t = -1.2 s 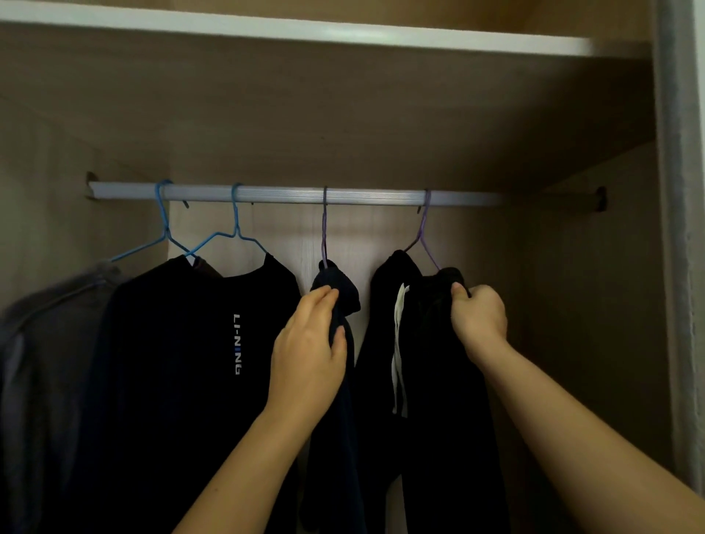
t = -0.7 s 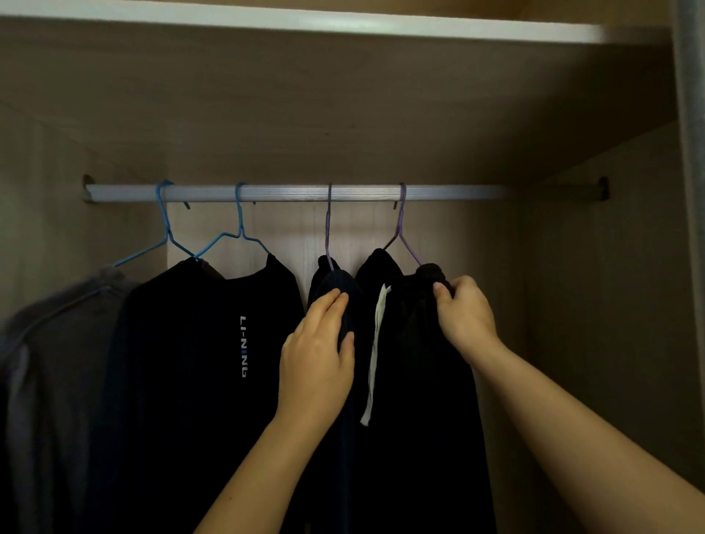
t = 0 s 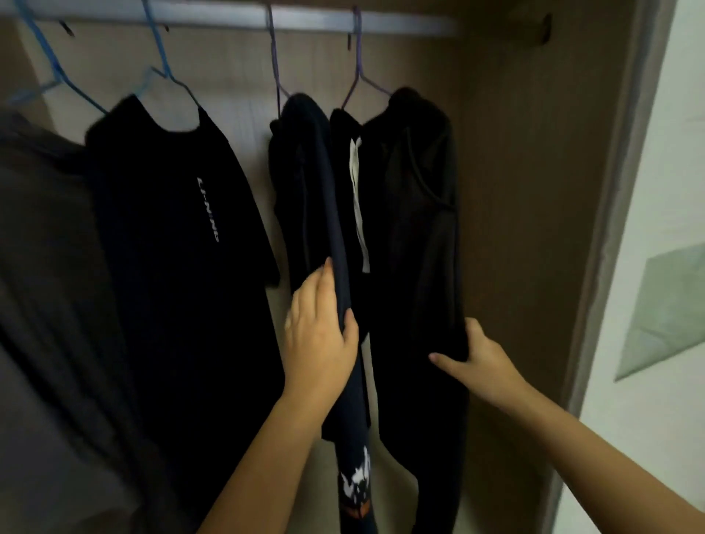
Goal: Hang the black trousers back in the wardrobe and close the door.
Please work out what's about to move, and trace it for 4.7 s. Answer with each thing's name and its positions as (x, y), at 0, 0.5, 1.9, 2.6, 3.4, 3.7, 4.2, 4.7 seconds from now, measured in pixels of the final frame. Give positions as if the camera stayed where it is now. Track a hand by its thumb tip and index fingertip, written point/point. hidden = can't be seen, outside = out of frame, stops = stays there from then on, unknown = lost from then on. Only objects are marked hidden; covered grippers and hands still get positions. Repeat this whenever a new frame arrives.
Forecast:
black trousers with white drawstring on a purple hanger: (408, 297) (404, 298) (449, 290) (449, 290) hidden hidden hidden hidden
navy garment with white and orange print: (322, 259) (309, 282) (335, 265) (331, 286) hidden hidden hidden hidden
white sliding wardrobe door: (650, 319) (650, 319) (699, 327) (660, 411) outside (223, 508) (137, 498) (138, 473)
left hand: (351, 308)/(330, 254) (321, 382)/(300, 335) (395, 397)/(375, 365) (323, 472)/(321, 450) outside outside outside outside
right hand: (431, 353)/(450, 319) (445, 432)/(444, 420) (567, 373)/(614, 357) (498, 404)/(550, 407) outside/(283, 523) outside outside outside

